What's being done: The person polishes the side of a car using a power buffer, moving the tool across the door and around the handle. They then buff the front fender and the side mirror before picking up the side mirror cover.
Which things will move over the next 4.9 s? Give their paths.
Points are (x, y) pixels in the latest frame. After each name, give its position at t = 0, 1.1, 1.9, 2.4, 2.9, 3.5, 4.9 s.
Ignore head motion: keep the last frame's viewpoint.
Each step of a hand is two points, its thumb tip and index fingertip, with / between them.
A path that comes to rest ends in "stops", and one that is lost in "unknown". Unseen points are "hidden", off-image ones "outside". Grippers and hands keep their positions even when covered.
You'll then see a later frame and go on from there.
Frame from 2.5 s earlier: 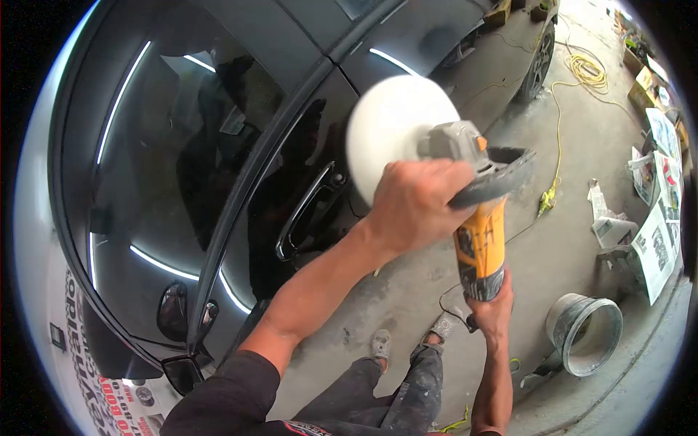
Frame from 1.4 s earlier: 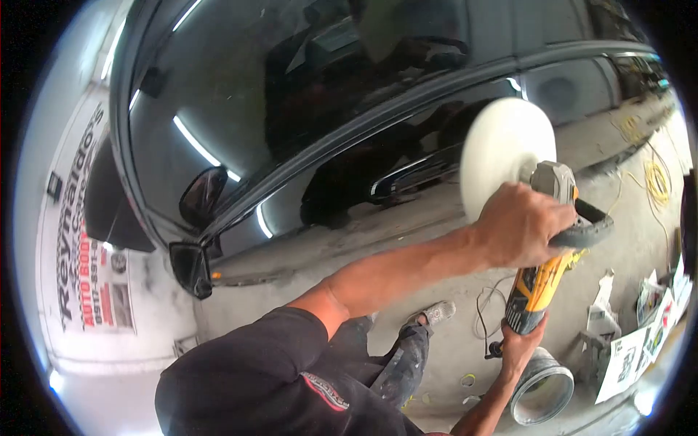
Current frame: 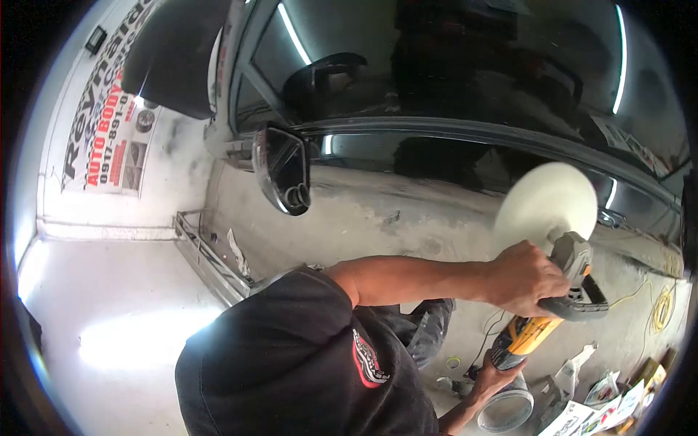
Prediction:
yellow power buffer with white pad: (556, 267) (441, 360) (444, 385) (343, 348) (234, 324) (197, 242) (233, 271)
left hand: (552, 316)/(549, 294) (435, 377)/(441, 362) outside/(447, 419) (316, 395)/(318, 378) (202, 361)/(200, 355) (165, 255)/(167, 247) (180, 277)/(176, 274)
right hand: (495, 352)/(523, 348) (418, 404)/(446, 391) (455, 423)/(474, 406) (394, 406)/(409, 382) (307, 402)/(322, 360) (223, 335)/(246, 309) (228, 310)/(257, 318)

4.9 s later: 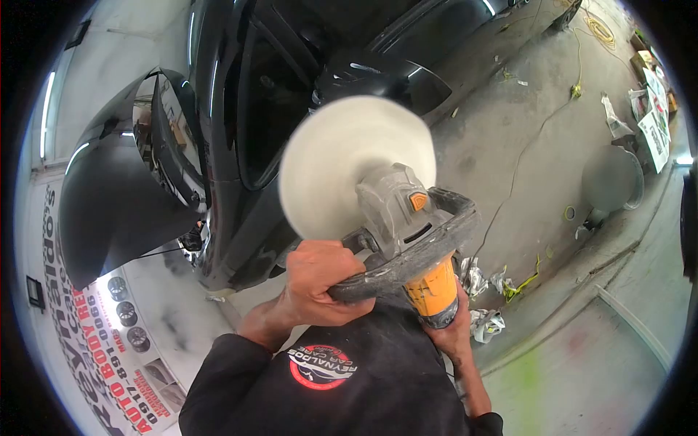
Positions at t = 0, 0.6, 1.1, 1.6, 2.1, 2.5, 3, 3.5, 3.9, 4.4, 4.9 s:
yellow power buffer with white pad: (401, 223) (471, 198) (353, 180) (433, 188) (328, 142) (383, 142) (450, 125) (300, 64) (345, 120) (307, 126) (280, 162)
left hand: (364, 284)/(358, 279) (471, 244)/(453, 229) (292, 224)/(260, 208) (400, 247)/(362, 226) (263, 176)/(232, 172) (317, 191)/(286, 166) (395, 153)/(365, 144) (205, 99)/(226, 99) (263, 190)/(271, 181) (235, 193)/(240, 189) (236, 222)/(235, 221)
right hand: (418, 320)/(454, 277) (452, 322)/(493, 280) (415, 315)/(455, 255) (442, 332)/(491, 282) (409, 310)/(454, 237) (436, 324)/(492, 253) (515, 355)/(578, 279) (520, 307)/(554, 152) (505, 367)/(568, 250) (473, 357)/(545, 226) (428, 338)/(444, 209)

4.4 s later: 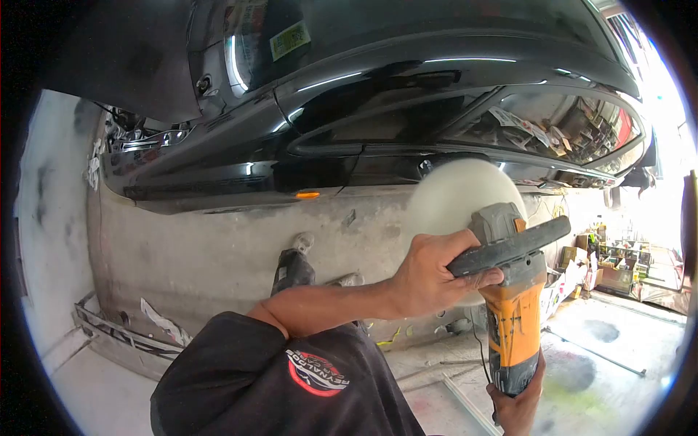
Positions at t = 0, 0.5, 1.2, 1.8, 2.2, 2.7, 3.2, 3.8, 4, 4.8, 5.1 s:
yellow power buffer with white pad: (505, 251) (458, 236) (437, 272) (456, 290) (417, 254) (400, 249) (413, 227) (440, 218) (448, 222) (417, 258) (430, 277)
left hand: (499, 280)/(478, 263) (428, 265)/(406, 252) (408, 302)/(385, 282) (431, 328)/(416, 307) (387, 280)/(363, 262) (405, 304)/(395, 292) (433, 287)/(444, 269) (456, 289)/(478, 275) (463, 298)/(484, 285) (437, 318)/(449, 306) (449, 336)/(463, 325)
right hand: (491, 385)/(538, 343) (470, 375)/(514, 324) (443, 376)/(483, 340) (436, 396)/(481, 366) (420, 365)/(465, 332) (384, 345)/(421, 313) (363, 319)/(392, 291) (365, 312)/(397, 286) (369, 312)/(402, 287) (373, 341)/(400, 315) (388, 354)/(411, 327)

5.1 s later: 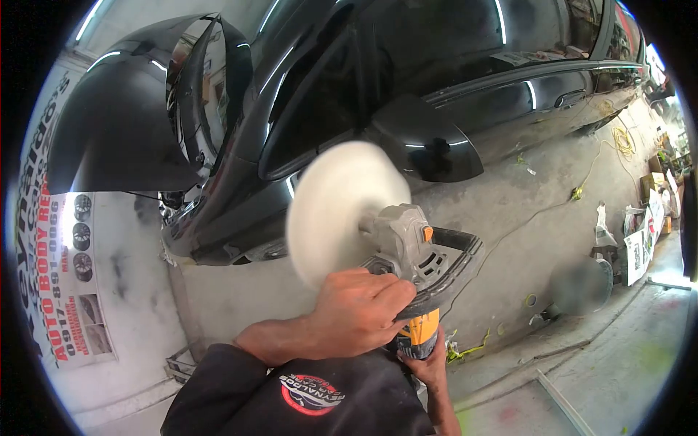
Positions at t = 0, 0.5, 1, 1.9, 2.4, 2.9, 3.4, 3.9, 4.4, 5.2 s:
yellow power buffer with white pad: (401, 251) (452, 270) (396, 248) (455, 274) (492, 266) (397, 203) (487, 248) (445, 208) (399, 201) (459, 262)
left hand: (400, 320)/(403, 301) (458, 343)/(461, 328) (388, 320)/(392, 296) (461, 348)/(472, 334) (502, 333)/(510, 314) (384, 254)/(332, 230) (500, 310)/(479, 286) (419, 263)/(386, 224) (351, 220)/(308, 197) (425, 341)/(418, 317)
right hand: (396, 354)/(427, 319) (431, 368)/(463, 335) (397, 353)/(427, 318) (430, 373)/(458, 340) (453, 372)/(484, 341) (406, 350)/(452, 303) (440, 378)/(488, 347) (426, 362)/(484, 324) (410, 349)/(464, 302) (448, 379)/(484, 348)

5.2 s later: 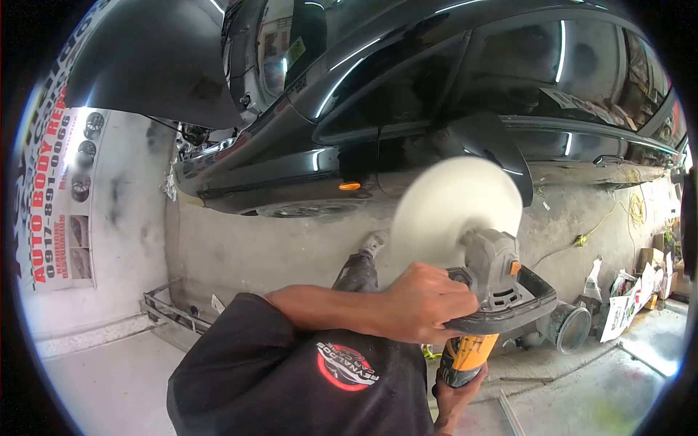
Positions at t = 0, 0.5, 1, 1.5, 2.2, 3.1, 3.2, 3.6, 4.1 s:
yellow power buffer with white pad: (487, 272) (469, 271) (480, 268) (480, 269) (475, 260) (471, 273) (474, 275) (484, 268) (460, 197)
left hand: (458, 333)/(463, 311) (449, 348)/(447, 326) (460, 334)/(456, 315) (453, 333)/(457, 313) (453, 325)/(455, 303) (447, 319)/(452, 300) (447, 320)/(452, 301) (456, 309)/(457, 288) (433, 224)/(407, 189)
right hand: (442, 373)/(478, 353) (446, 370)/(486, 345) (439, 371)/(476, 348) (438, 372)/(473, 350) (434, 367)/(471, 343) (434, 369)/(469, 349) (434, 367)/(469, 349) (426, 364)/(465, 348) (420, 333)/(474, 306)

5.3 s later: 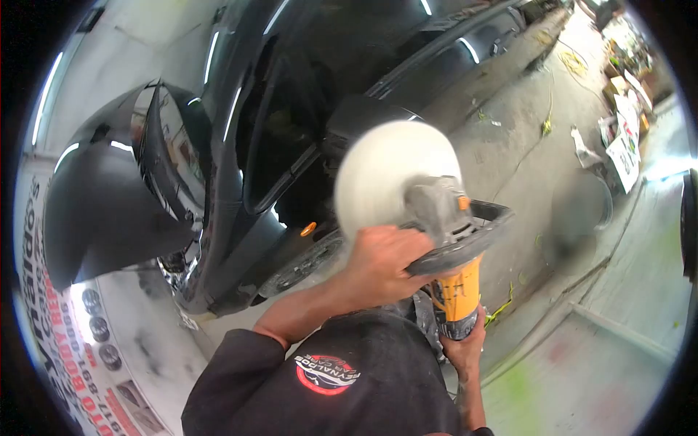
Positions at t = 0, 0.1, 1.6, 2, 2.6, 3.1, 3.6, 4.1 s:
yellow power buffer with white pad: (442, 223) (451, 214) (469, 187) (408, 144) (294, 128) (339, 59) (265, 143) (324, 77)
left hand: (447, 277)/(429, 258) (456, 268)/(433, 249) (454, 237)/(429, 216) (320, 181)/(315, 171) (228, 178)/(233, 176) (227, 79)/(253, 81) (225, 190)/(227, 191) (240, 109)/(251, 110)
right hand: (440, 328)/(474, 297) (447, 327)/(480, 296) (522, 319)/(552, 271) (507, 315)/(550, 234) (422, 215)/(414, 104) (571, 176)/(536, 49) (363, 196)/(371, 87) (474, 186)/(474, 69)

